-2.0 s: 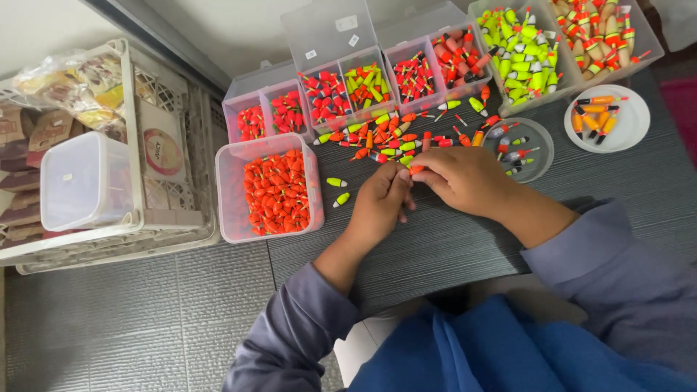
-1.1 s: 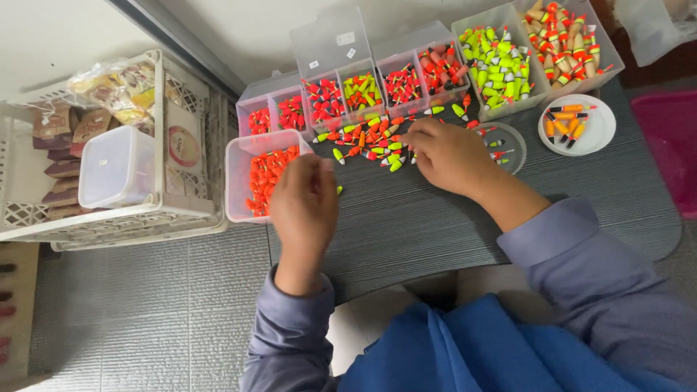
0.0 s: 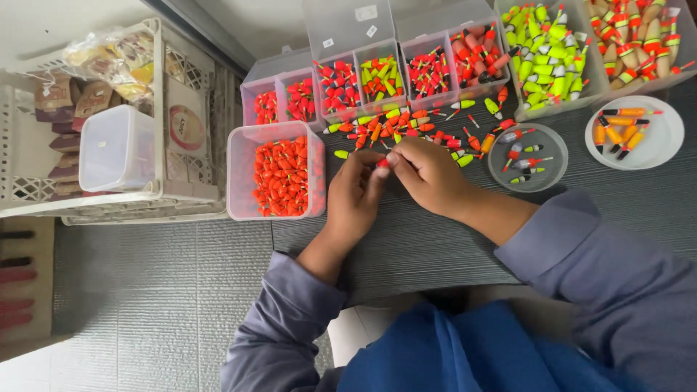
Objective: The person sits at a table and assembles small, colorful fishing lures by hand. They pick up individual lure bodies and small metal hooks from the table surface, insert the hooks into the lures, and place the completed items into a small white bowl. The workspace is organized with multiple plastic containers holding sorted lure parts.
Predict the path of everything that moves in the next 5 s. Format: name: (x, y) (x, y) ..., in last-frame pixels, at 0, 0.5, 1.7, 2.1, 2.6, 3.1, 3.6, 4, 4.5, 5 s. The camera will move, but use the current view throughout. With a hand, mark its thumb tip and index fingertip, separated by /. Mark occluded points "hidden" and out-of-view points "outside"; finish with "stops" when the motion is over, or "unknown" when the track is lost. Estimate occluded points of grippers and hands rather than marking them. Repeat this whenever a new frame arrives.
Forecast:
red lure with white band: (383, 163) (387, 163) (387, 162) (384, 164) (383, 163) (383, 166) (382, 167) (369, 128) hidden hidden
long yellow-orange lure with black end: (376, 132) (376, 132) (376, 132) (376, 132) (376, 132) (376, 132) (376, 132) (376, 132) (381, 147) (386, 163)
left hand: (383, 167)/(384, 155) (381, 165)/(385, 157) (381, 163)/(390, 163) (368, 161)/(386, 162) (371, 161)/(384, 157) (374, 162)/(386, 158) (372, 164)/(385, 165) (383, 174)/(367, 173) (391, 195)/(386, 193) (364, 162)/(383, 167)
right hand: (392, 155)/(394, 167) (396, 150)/(397, 165) (396, 150)/(398, 165) (394, 152)/(398, 167) (394, 152)/(397, 168) (391, 155)/(396, 171) (388, 159)/(393, 171) (379, 122)/(390, 134) (365, 143)/(365, 135) (384, 167)/(383, 160)

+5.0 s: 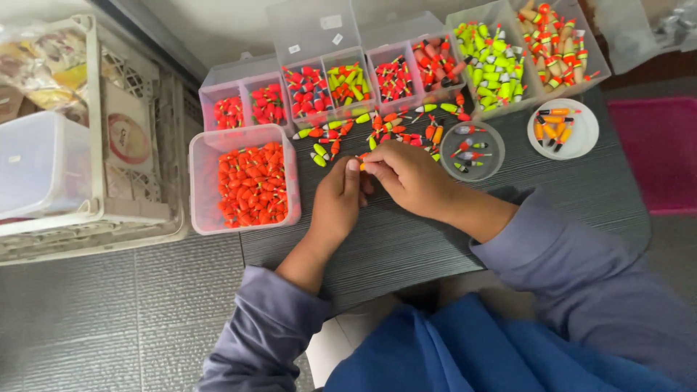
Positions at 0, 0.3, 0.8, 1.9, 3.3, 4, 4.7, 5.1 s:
long yellow-orange lure with black end: (363, 166) (369, 163) (368, 164) (369, 164) (374, 163) (373, 162) (381, 165) (561, 124)
left hand: (348, 162)/(365, 167) (364, 165)/(367, 169) (367, 165)/(367, 167) (367, 165)/(366, 161) (369, 168)/(364, 163) (360, 161)/(369, 166) (371, 173)/(366, 169) (421, 214)/(421, 189)
right hand: (368, 165)/(367, 159) (378, 155)/(378, 162) (383, 152)/(384, 167) (384, 155)/(384, 166) (387, 150)/(387, 167) (387, 152)/(388, 165) (392, 160)/(393, 170) (575, 127)/(572, 131)

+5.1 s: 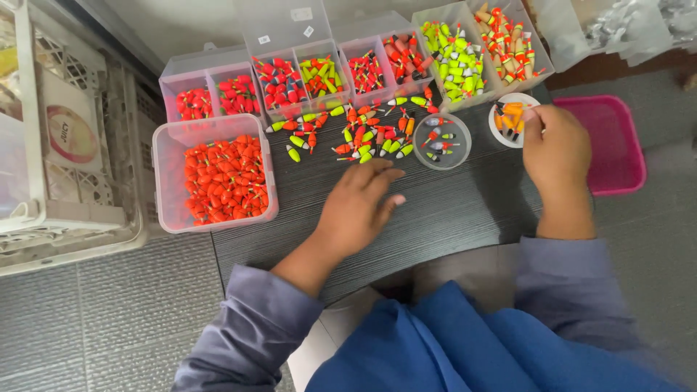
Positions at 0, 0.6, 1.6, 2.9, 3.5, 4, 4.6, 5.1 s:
long yellow-orange lure with black end: (409, 126) (407, 128) (384, 156) (388, 159) (383, 154) stops
left hand: (401, 198)/(400, 173) (482, 224)/(476, 184) (371, 158)/(373, 156) (374, 158)/(381, 168) (369, 153)/(375, 161) (367, 152)/(373, 160) (365, 150)/(371, 156) (364, 149)/(371, 154)
right hand: (530, 114)/(528, 118) (418, 127)/(410, 120) (391, 151)/(389, 146) (400, 141)/(398, 145) (394, 149)/(392, 142) stops

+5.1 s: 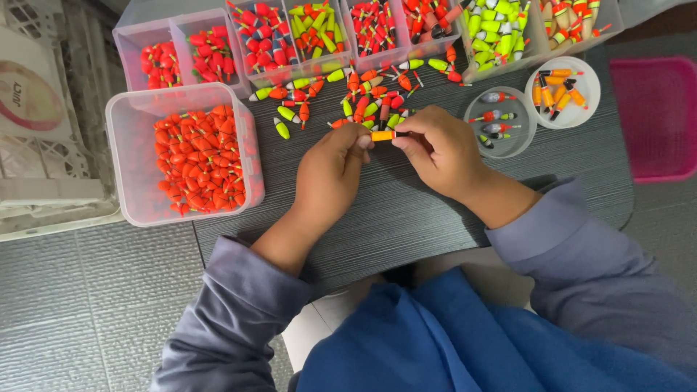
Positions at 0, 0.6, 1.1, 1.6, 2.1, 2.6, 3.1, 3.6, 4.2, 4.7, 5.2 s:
long yellow-orange lure with black end: (382, 136) (385, 138) (386, 140) (562, 89) hidden hidden hidden hidden hidden hidden hidden
left hand: (363, 136)/(372, 141) (365, 137)/(373, 143) (366, 142)/(374, 146) (356, 138)/(359, 139) (339, 131)/(345, 126) (358, 143)/(362, 137) (360, 139)/(363, 135) (360, 138)/(362, 138) (364, 143)/(367, 145) stops
right hand: (396, 136)/(396, 124) (400, 135)/(401, 131) (401, 139)/(403, 136) (587, 101)/(586, 92) (399, 90)/(408, 76) (374, 144)/(370, 129) (371, 146)/(372, 133) (373, 145)/(371, 132) (380, 143)/(380, 135) stops

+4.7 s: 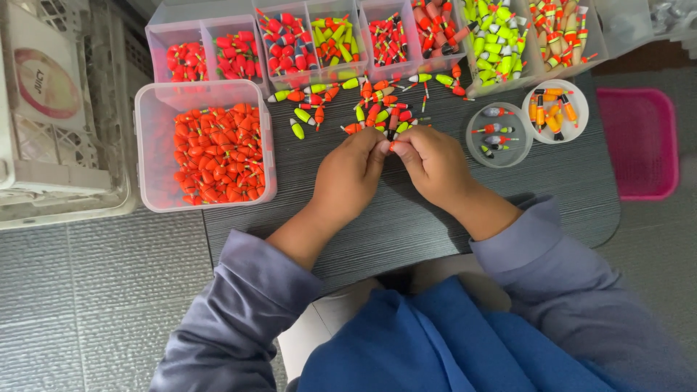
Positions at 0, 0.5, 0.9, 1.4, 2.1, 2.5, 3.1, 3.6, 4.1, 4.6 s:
left hand: (384, 141)/(384, 145) (382, 140)/(384, 145) (381, 138)/(382, 144) (383, 139)/(384, 146) (383, 139)/(383, 148) (389, 145)/(382, 149) (293, 132)/(273, 129) (368, 180)/(354, 177) (362, 144)/(359, 144) (362, 133)/(364, 145)
right hand: (396, 144)/(395, 141) (397, 143)/(396, 140) (390, 146)/(391, 136) (391, 145)/(393, 140) (389, 151)/(392, 134) (412, 135)/(402, 137) (432, 117)/(427, 113) (380, 120)/(370, 108) (376, 143)/(372, 132) (374, 144)/(373, 128)

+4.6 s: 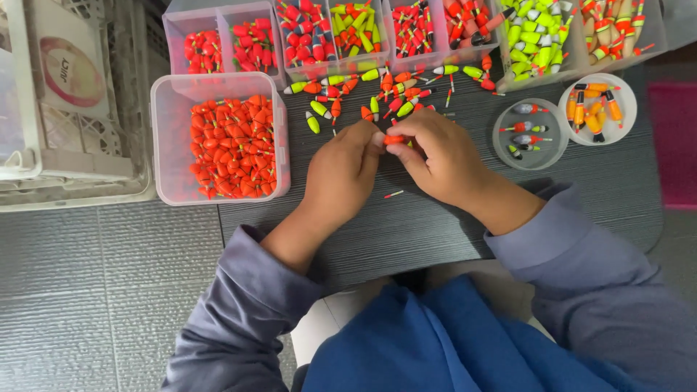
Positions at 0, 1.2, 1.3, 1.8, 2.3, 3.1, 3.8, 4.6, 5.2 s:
orange oval lure: (394, 139) (397, 146) (396, 143) (395, 144) (392, 142) (396, 158) (389, 144) (362, 153) hidden
left hand: (377, 134)/(379, 145) (382, 137)/(388, 153) (379, 136)/(384, 151) (379, 137)/(381, 148) (378, 136)/(380, 148) (384, 145)/(389, 163) (372, 135)/(376, 149) (346, 151)/(340, 160) (364, 143)/(377, 117)
right hand: (390, 146)/(389, 128) (394, 149)/(394, 140) (392, 150)/(393, 136) (391, 152)/(391, 135) (389, 152)/(388, 129) (394, 145)/(395, 141) (388, 151)/(386, 134) (403, 143)/(393, 136) (402, 124)/(401, 113)

